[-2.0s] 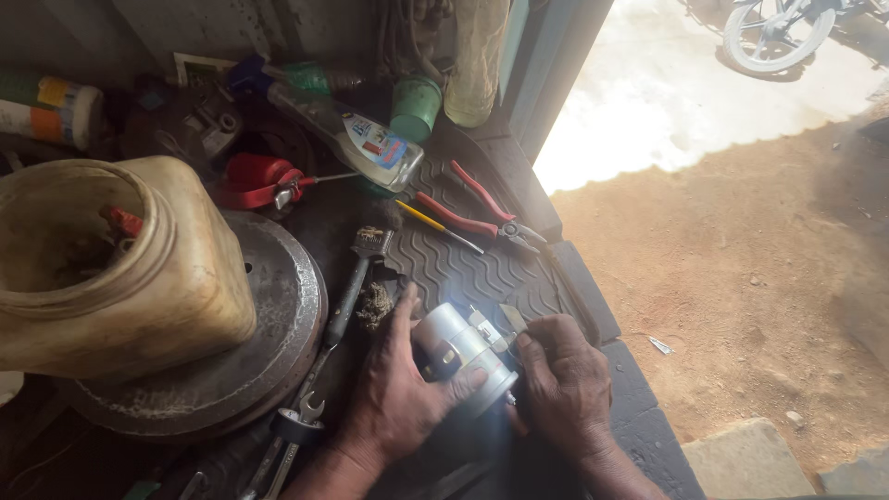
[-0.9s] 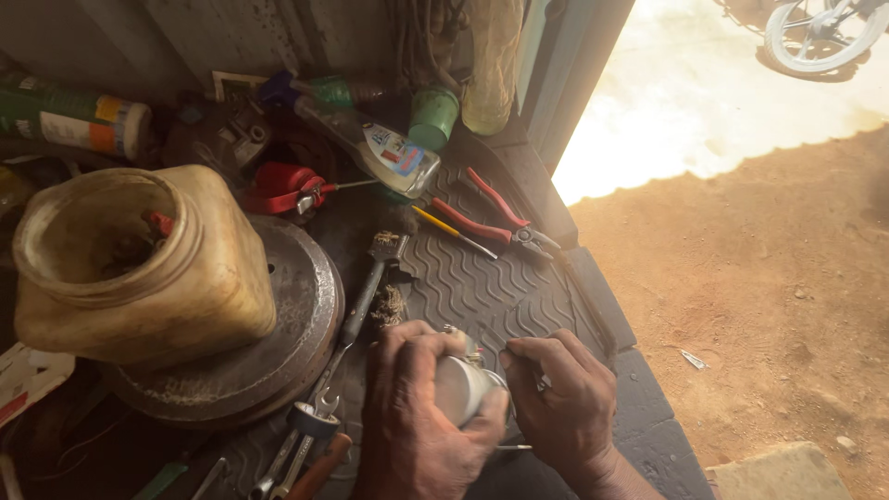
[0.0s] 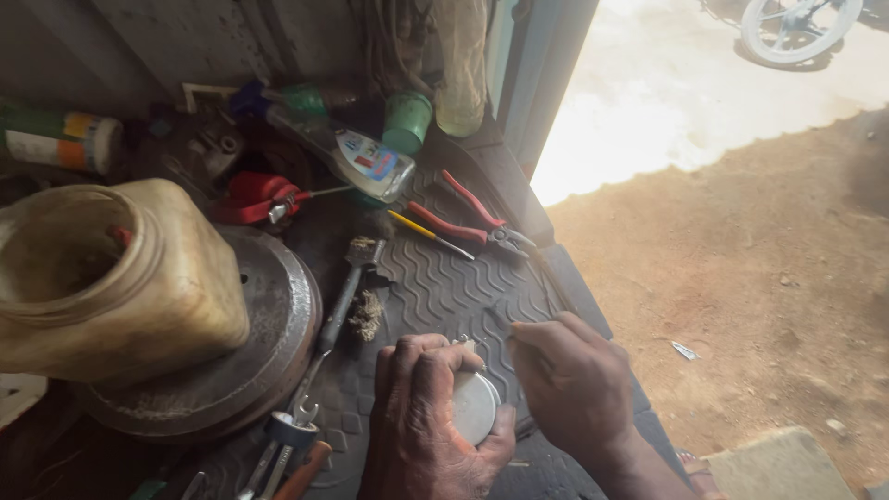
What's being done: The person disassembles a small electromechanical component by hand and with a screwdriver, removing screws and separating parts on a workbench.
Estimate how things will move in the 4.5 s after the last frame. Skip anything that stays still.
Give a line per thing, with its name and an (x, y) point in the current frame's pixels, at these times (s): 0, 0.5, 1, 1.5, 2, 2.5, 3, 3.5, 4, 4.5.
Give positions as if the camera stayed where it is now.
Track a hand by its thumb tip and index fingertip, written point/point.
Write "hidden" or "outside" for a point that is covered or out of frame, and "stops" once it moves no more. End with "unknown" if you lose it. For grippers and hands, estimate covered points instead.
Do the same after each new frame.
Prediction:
silver cylindrical ignition coil: (468, 400) (464, 400) (429, 333) (447, 358) (453, 378) (460, 382) (430, 368) (418, 365) (417, 386) (488, 363)
small flat metal blade: (504, 329) (519, 330) (531, 331) (518, 323) (479, 305) (476, 306) (482, 309) (480, 323) (514, 299) (541, 324)
left hand: (500, 415)/(471, 358) (498, 422)/(466, 366) (448, 370)/(410, 325) (468, 399)/(408, 313) (474, 442)/(406, 337) (494, 451)/(444, 324) (482, 417)/(399, 326) (467, 415)/(386, 314) (468, 415)/(397, 329) (485, 395)/(494, 312)
right hand: (518, 339)/(521, 333) (536, 332)/(536, 326) (546, 355)/(550, 345) (529, 343)/(532, 335) (490, 317)/(496, 311) (487, 316)/(491, 313) (496, 320)/(498, 315) (491, 330)/(491, 313) (525, 313)/(523, 308) (561, 342)/(562, 337)

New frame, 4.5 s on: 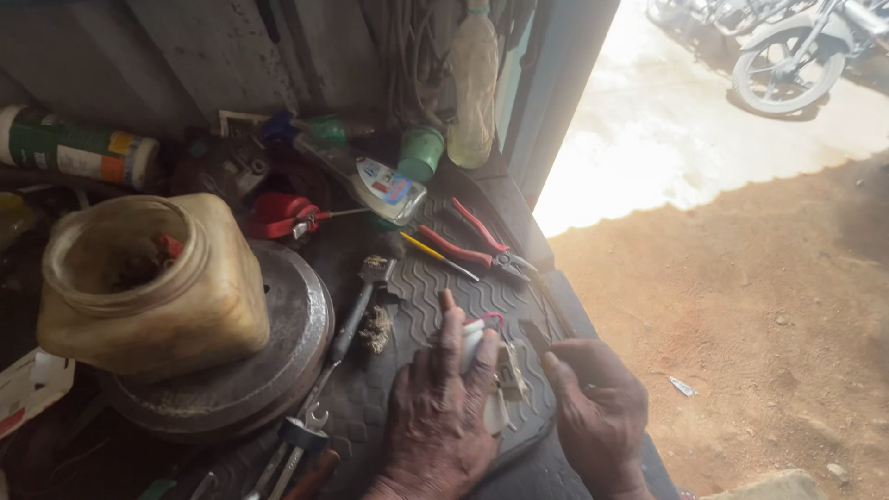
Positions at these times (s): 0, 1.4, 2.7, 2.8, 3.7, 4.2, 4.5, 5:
silver cylindrical ignition coil: (486, 372) (479, 359) (477, 361) (470, 366) (471, 381) (476, 381) (477, 384) (459, 385)
small flat metal blade: (535, 337) (508, 326) hidden hidden (494, 347) (496, 348) (502, 348) (513, 336)
left hand: (484, 403)/(492, 325) (486, 396)/(475, 317) (493, 402)/(475, 315) (489, 415)/(466, 319) (511, 447)/(456, 341) (517, 445)/(464, 346) (510, 449)/(459, 340) (480, 456)/(452, 328)
right hand: (553, 354)/(554, 350) (528, 343)/(532, 343) (541, 327)/(541, 319) (532, 337)/(531, 332) (508, 357)/(508, 347) (513, 361)/(511, 348) (517, 353)/(519, 338) (533, 347)/(528, 336)

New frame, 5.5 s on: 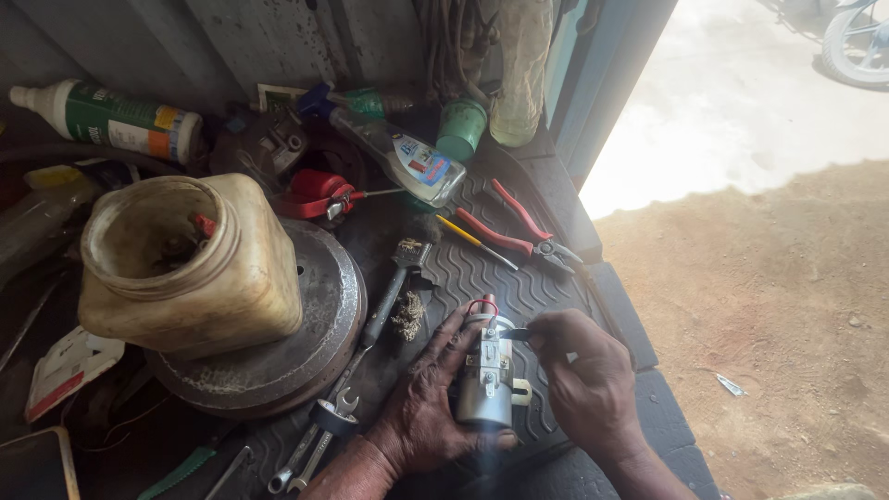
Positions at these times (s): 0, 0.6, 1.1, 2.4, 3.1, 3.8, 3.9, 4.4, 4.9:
silver cylindrical ignition coil: (488, 372) (486, 372) (484, 363) (486, 330) (487, 329) (488, 338) stops
small flat metal blade: (515, 333) (507, 320) (513, 319) (500, 285) (504, 278) (552, 330) (554, 343) (583, 369) (518, 337)
left hand: (511, 451)/(482, 314) (509, 448)/(479, 315) (509, 436)/(479, 307) (511, 392)/(472, 270) (508, 388)/(476, 271) (511, 406)/(486, 288) (512, 406)/(487, 289) stops
right hand: (544, 336)/(536, 328) (532, 329)/(527, 320) (530, 325)/(530, 317) (527, 294)/(519, 293) (532, 291)/(518, 285) (571, 343)/(574, 319) (572, 359)/(559, 355) (572, 372)/(576, 359) (537, 342)/(535, 340)

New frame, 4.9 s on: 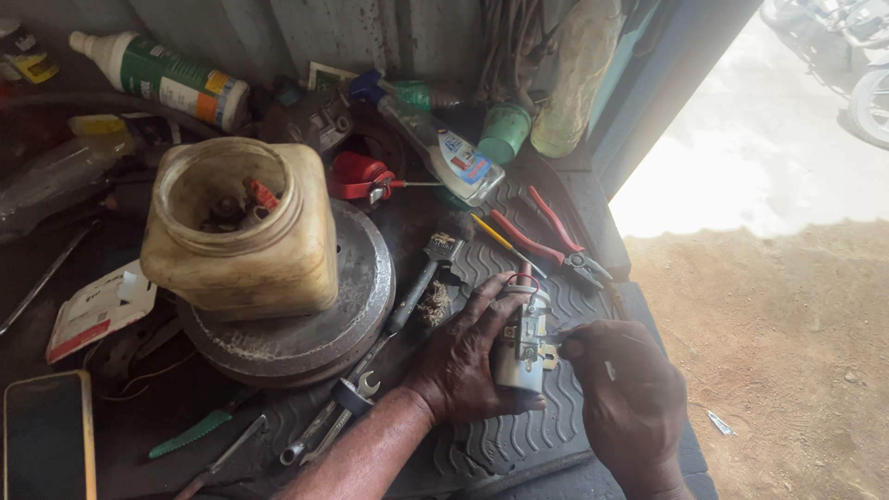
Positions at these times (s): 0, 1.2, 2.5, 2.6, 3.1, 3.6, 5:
silver cylindrical ignition coil: (522, 340) (525, 339) (511, 333) (499, 313) (500, 355) (519, 410) (521, 364)
small flat metal blade: (554, 340) (553, 337) (596, 378) (604, 396) (583, 395) (585, 373) (581, 368)
left hand: (541, 409)/(527, 291) (538, 407)/(526, 291) (528, 394)/(513, 287) (528, 375)/(490, 271) (522, 414)/(482, 311) (507, 475)/(502, 408) (509, 406)/(522, 347)
right hand: (573, 347)/(571, 345) (571, 344)/(566, 341) (608, 375)/(598, 372) (621, 399)/(609, 382) (583, 392)/(584, 380) (582, 387)/(574, 373) (584, 397)/(588, 364)

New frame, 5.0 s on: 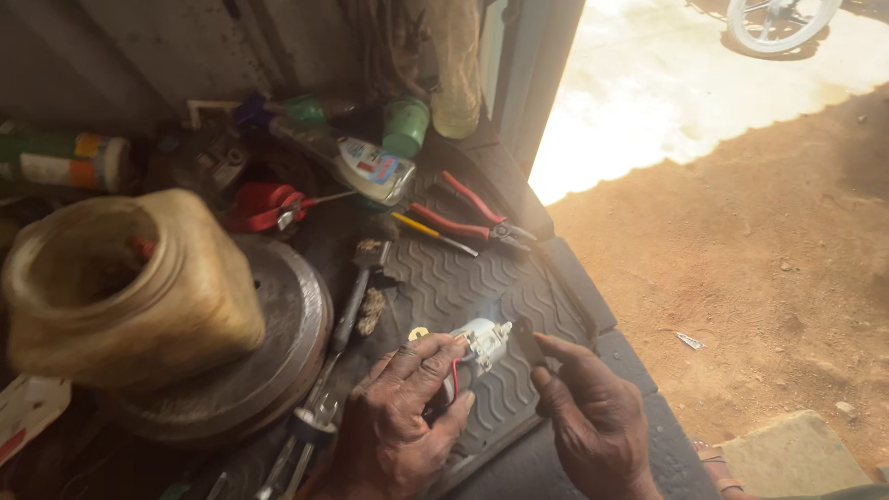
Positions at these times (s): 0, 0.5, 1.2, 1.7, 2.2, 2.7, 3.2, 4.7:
silver cylindrical ignition coil: (465, 358) (471, 354) (469, 355) (471, 355) (475, 354) (469, 357) (468, 356) (481, 308)
small flat metal blade: (529, 344) (513, 335) (504, 336) (504, 328) (506, 328) (504, 325) (501, 331) (506, 301)
left hand: (465, 403)/(461, 342) (471, 402)/(468, 340) (465, 406)/(465, 337) (469, 401)/(464, 336) (473, 398)/(467, 335) (466, 405)/(461, 336) (472, 401)/(462, 338) (487, 342)/(467, 296)
right hand: (537, 373)/(536, 339) (525, 364)/(522, 331) (514, 357)/(513, 331) (512, 348)/(514, 324) (518, 345)/(519, 327) (518, 350)/(514, 330) (513, 347)/(512, 325) (517, 314)/(517, 315)

